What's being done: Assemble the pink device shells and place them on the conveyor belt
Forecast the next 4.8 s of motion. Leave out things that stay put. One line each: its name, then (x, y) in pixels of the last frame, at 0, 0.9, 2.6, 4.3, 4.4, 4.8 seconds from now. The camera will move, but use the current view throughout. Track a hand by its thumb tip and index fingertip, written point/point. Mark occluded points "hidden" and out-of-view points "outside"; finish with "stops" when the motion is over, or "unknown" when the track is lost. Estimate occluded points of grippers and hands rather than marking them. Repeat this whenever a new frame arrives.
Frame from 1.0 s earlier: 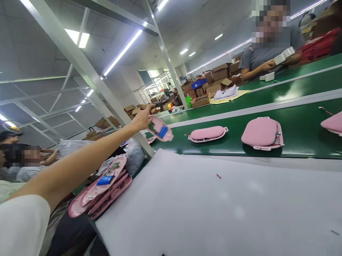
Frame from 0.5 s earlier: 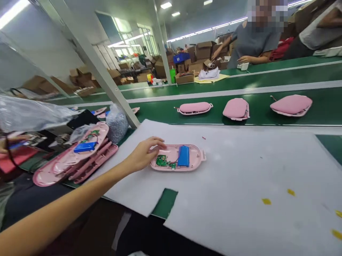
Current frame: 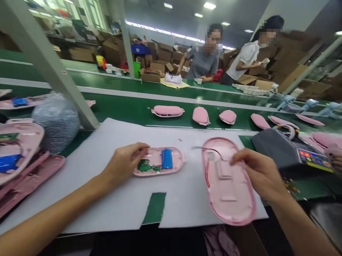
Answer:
pink base shell with battery and circuit board: (158, 161) (156, 172) (156, 172) (152, 164) (153, 165) (172, 119)
pink cover shell with wires: hidden (144, 154) (155, 154) (153, 141) (155, 139) (140, 147)
small piece of yellow tape: hidden hidden (198, 156) hidden hidden (130, 149)
small piece of yellow tape: hidden hidden hidden (276, 159) (263, 156) (136, 158)
left hand: (147, 151)/(149, 150) (134, 152)/(136, 151) (142, 152)/(143, 152) (144, 142)/(142, 136) (144, 142)/(142, 136) (128, 147)/(135, 143)

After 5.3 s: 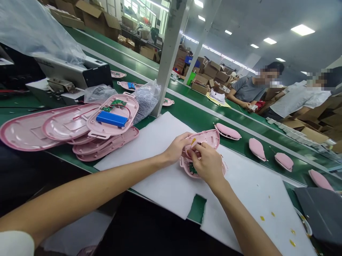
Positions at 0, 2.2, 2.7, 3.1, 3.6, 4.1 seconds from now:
pink cover shell with wires: (203, 142) (217, 125) stops
pink base shell with battery and circuit board: hidden (197, 94) (211, 163) (211, 158) (209, 175) (209, 175)
pink cover shell with wires: hidden hidden hidden hidden (226, 163) (216, 154)
left hand: (194, 142)/(198, 140) (194, 83)/(195, 77) (200, 150)/(200, 150) (206, 154)/(203, 157) (204, 150)/(205, 153) (209, 162)/(209, 165)

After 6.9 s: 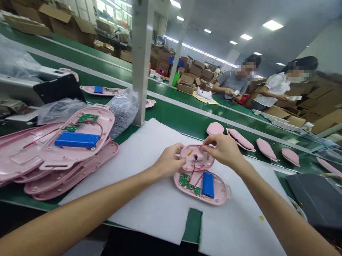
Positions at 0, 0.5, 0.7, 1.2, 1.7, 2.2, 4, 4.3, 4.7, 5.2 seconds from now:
pink cover shell with wires: (197, 158) (199, 156) (200, 154) (202, 151) (194, 150) (198, 154) (211, 128) stops
pink base shell with battery and circuit board: hidden hidden hidden hidden hidden hidden (157, 101) (180, 139) (196, 183) (198, 190)
small piece of yellow tape: hidden hidden hidden (207, 158) (194, 160) (184, 162) hidden hidden hidden hidden
right hand: (199, 147)/(204, 146) outside outside (218, 160)/(216, 165) (185, 161)/(185, 166) (203, 156)/(211, 157) unknown

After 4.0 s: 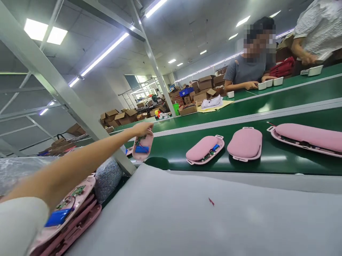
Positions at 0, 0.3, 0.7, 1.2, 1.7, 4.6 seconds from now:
pink base shell with battery and circuit board: (142, 146) (154, 186) outside outside outside outside
left hand: (154, 132)/(153, 130) (133, 173)/(140, 170) outside outside outside unknown

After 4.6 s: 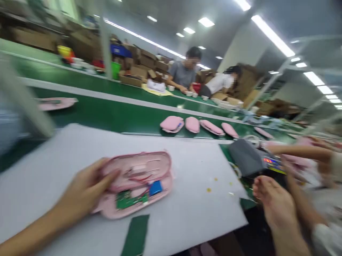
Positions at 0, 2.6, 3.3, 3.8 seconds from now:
small piece of yellow tape: hidden hidden (98, 177) (88, 180)
small piece of yellow tape: hidden (215, 155) (99, 197) hidden
right hand: (258, 176)/(258, 178) (220, 161)/(215, 161) (103, 194)/(109, 200) (108, 185)/(129, 189)

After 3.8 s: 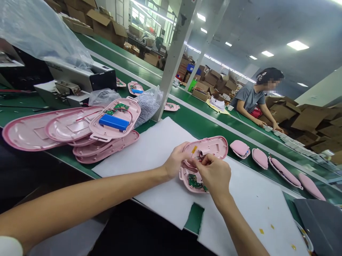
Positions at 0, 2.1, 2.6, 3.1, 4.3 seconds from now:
pink cover shell with wires: (206, 151) (227, 133) stops
pink base shell with battery and circuit board: hidden (210, 111) hidden hidden (208, 184)
pink cover shell with wires: hidden hidden hidden (286, 229) (224, 170)
left hand: (196, 157)/(198, 151) (214, 100)/(208, 101) unknown

